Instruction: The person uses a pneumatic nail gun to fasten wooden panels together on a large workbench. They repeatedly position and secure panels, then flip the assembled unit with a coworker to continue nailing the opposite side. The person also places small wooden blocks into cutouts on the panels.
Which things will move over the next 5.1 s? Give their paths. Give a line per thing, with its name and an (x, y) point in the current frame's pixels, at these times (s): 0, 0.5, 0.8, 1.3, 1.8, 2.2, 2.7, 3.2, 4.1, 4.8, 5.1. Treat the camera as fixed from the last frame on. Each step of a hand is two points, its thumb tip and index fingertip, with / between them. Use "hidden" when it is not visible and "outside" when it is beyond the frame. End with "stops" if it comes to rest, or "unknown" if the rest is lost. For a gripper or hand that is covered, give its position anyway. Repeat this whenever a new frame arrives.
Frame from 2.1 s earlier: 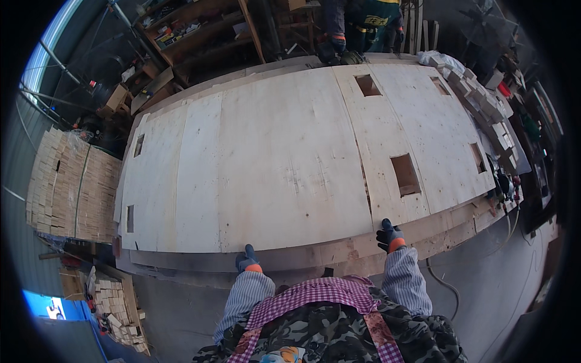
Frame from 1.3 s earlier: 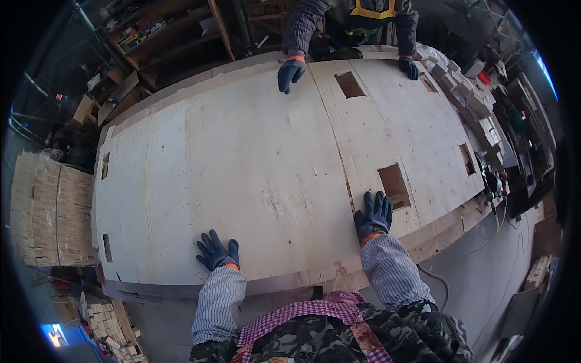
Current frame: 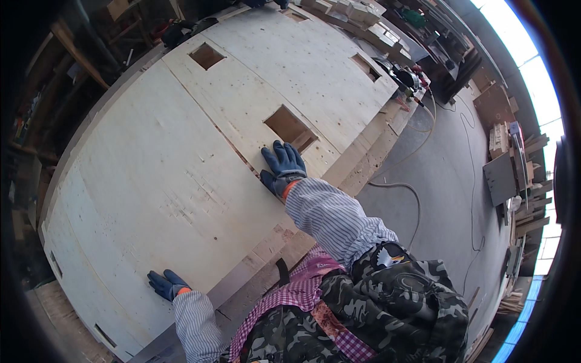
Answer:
red pneumatic nail gun: (420, 78) (420, 78) (420, 78) (414, 84) (447, 98) (468, 144) (411, 117) (240, 98) (181, 103) stops
large plywood panel with cutouts: (191, 163) (180, 148) (151, 195) stops
left hand: (165, 272)/(151, 272) (239, 225)/(227, 214) (321, 154)/(313, 136) (348, 132)/(339, 111) (351, 120)/(343, 102) (356, 119)/(345, 101) (214, 205)/(188, 206) (190, 215)/(162, 218) (193, 212)/(163, 216) unknown
right hand: (267, 171)/(272, 147) (412, 125)/(416, 122) (430, 98)/(432, 100) (417, 90)/(422, 93) (447, 110)/(448, 114) (468, 161)/(465, 160) (420, 132)/(413, 133) (230, 102)/(232, 106) (166, 114)/(169, 114) (167, 119)/(171, 120) (169, 119)/(173, 121)

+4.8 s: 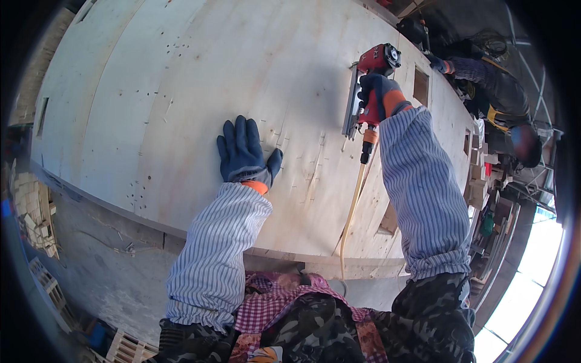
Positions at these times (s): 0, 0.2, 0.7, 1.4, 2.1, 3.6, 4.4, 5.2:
red pneumatic nail gun: (371, 84) (370, 81) (377, 99) (372, 90) (346, 240) (317, 164) (316, 174) (335, 271)
right hand: (361, 78)/(361, 82) (358, 77)/(357, 83) (368, 92)/(369, 97) (360, 87)/(360, 93) (335, 252)/(337, 248) (312, 179)/(315, 175) (314, 191)/(314, 189) (327, 281)/(328, 273)

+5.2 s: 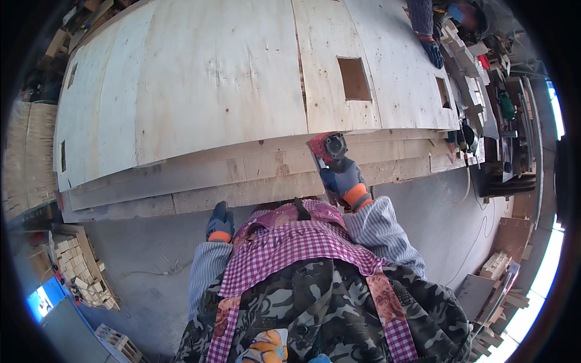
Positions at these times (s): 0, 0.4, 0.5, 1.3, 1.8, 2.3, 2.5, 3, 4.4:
red pneumatic nail gun: (328, 158) (374, 179) (375, 176) (329, 102) (319, 95) (313, 97) (306, 93) (356, 123) (419, 102)
left hand: (229, 214)/(225, 207) (244, 212)/(237, 202) (250, 211)/(243, 197) (250, 189)/(244, 174) (243, 188)/(237, 174) (240, 188)/(235, 176) (250, 177)/(249, 166) (263, 171)/(260, 158) (360, 95)/(357, 72)
right hand: (324, 170)/(324, 166) (367, 186)/(366, 184) (367, 183)/(366, 180) (323, 112)/(324, 114) (316, 109)/(318, 109) (312, 120)/(312, 121) (306, 119)/(309, 118) (352, 145)/(349, 140) (453, 113)/(458, 112)

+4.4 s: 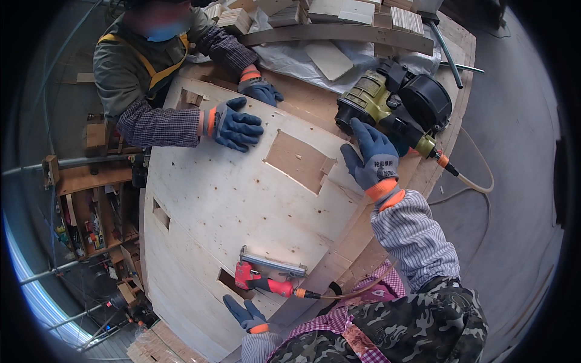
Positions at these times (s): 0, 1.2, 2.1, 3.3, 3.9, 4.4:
large plywood panel with cutouts: (186, 268) (192, 233) (188, 255) (181, 255) (192, 288) (192, 289)
right hand: (347, 150)/(353, 130) (359, 156)/(352, 142) (347, 151)/(341, 134) (308, 117)/(316, 138) (310, 104)/(321, 116) (324, 88)/(336, 102)

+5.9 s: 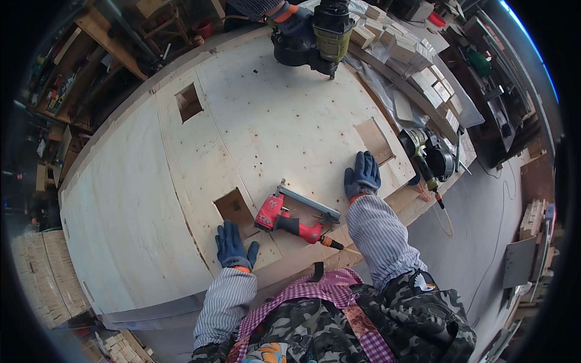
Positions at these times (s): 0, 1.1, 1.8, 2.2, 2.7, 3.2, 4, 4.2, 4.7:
red pneumatic nail gun: (292, 216) (292, 216) (292, 216) (292, 216) (292, 216) (292, 216) (292, 190) (292, 189) (275, 260)

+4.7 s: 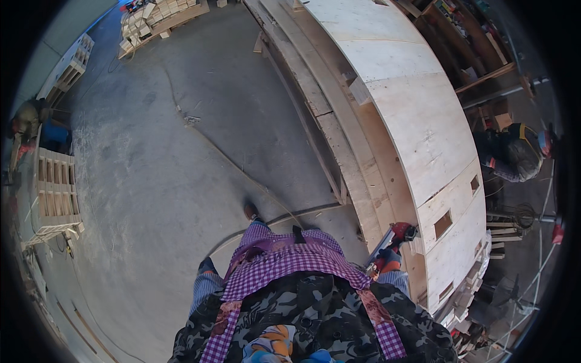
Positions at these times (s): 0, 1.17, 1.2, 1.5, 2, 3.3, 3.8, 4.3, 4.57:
red pneumatic nail gun: (393, 241) (256, 52) (255, 50) (254, 58) (219, 22) outside outside outside hidden
left hand: (213, 259)/(210, 261) (164, 166)/(167, 170) (165, 163)/(168, 168) (153, 126)/(156, 133) (141, 97)/(143, 104) (126, 42)/(127, 46) (143, 25)/(143, 29) (194, 6)/(194, 9) (223, 4)/(222, 7)
right hand: (378, 248)/(383, 247) (261, 71)/(266, 68) (258, 68)/(263, 65) (254, 72)/(261, 70) (224, 28)/(230, 29) outside outside (158, 64)/(159, 67) (160, 73)/(160, 77)

